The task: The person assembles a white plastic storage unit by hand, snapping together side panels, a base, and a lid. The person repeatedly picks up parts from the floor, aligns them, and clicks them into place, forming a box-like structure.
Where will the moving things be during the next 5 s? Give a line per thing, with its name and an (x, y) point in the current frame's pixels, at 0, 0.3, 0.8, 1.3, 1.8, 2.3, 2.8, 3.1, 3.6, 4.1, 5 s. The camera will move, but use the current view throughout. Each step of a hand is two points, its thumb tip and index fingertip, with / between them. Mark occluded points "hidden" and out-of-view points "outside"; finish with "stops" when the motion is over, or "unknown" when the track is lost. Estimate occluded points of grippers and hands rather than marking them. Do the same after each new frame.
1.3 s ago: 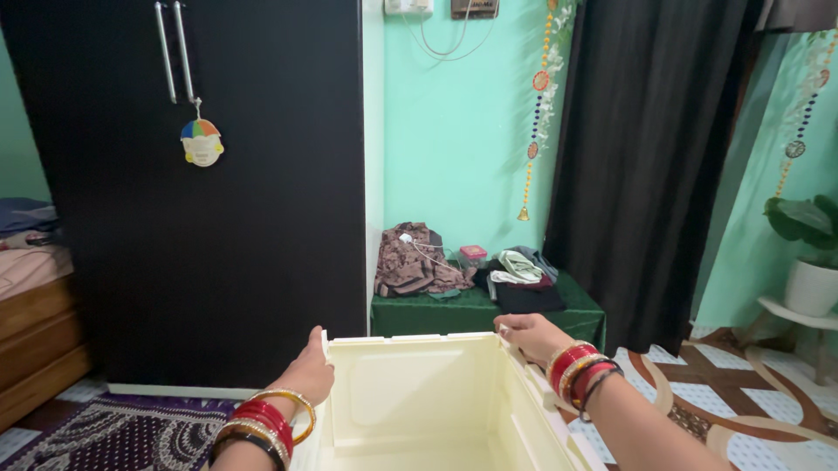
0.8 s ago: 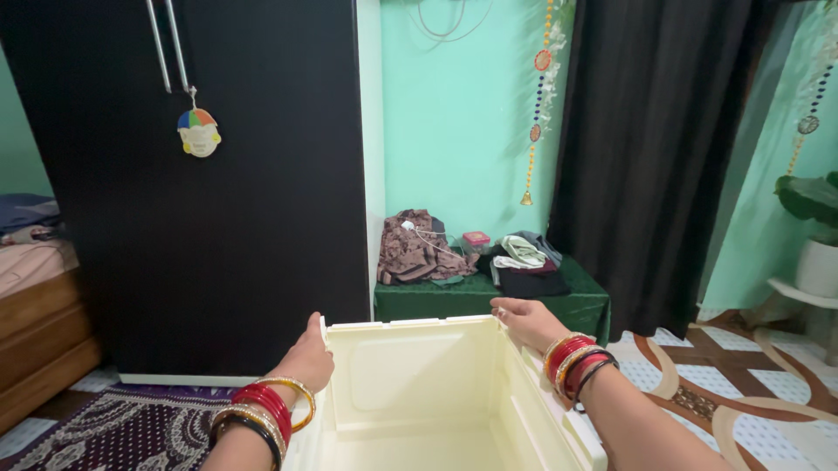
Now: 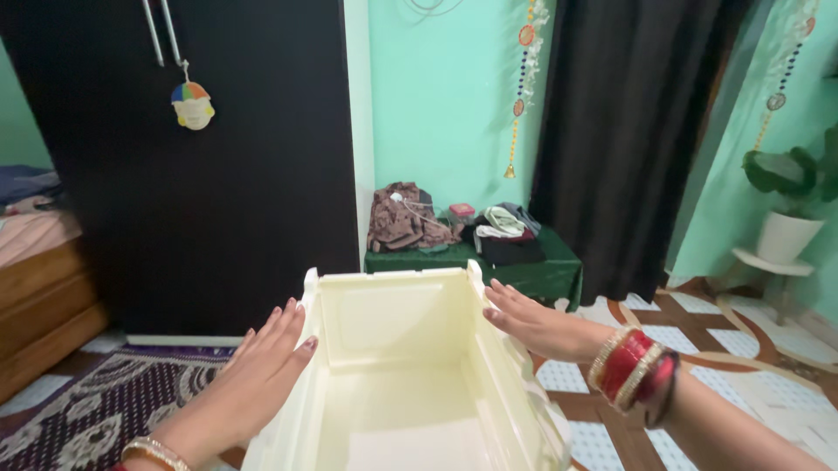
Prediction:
left hand: (305, 344)/(293, 312) (332, 413)/(312, 341) outside/(461, 397) outside outside outside outside outside outside/(752, 441) outside/(687, 429) outside
right hand: (491, 313)/(494, 287) (520, 389)/(505, 339) (635, 449)/(623, 376) outside outside outside outside outside outside outside outside

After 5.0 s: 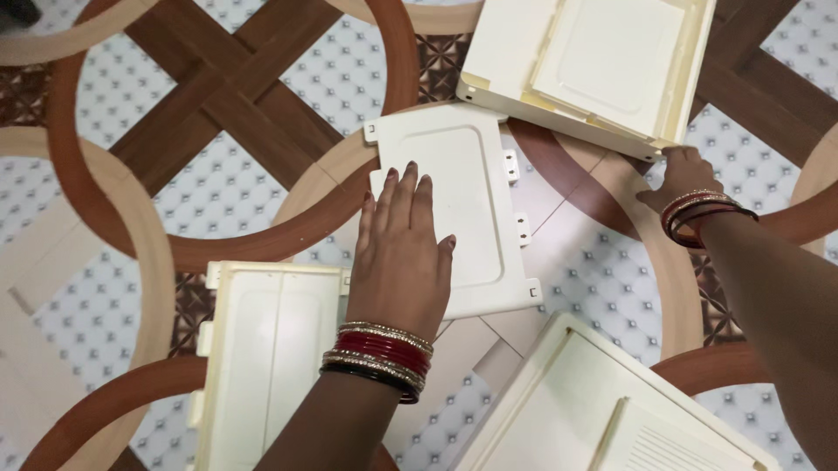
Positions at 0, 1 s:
folded white plastic panel set with cream edges: (589, 59) (621, 255)
left hand: (447, 240)/(423, 178) outside/(343, 386)
right hand: (637, 200)/(668, 153) (639, 339)/(659, 325)

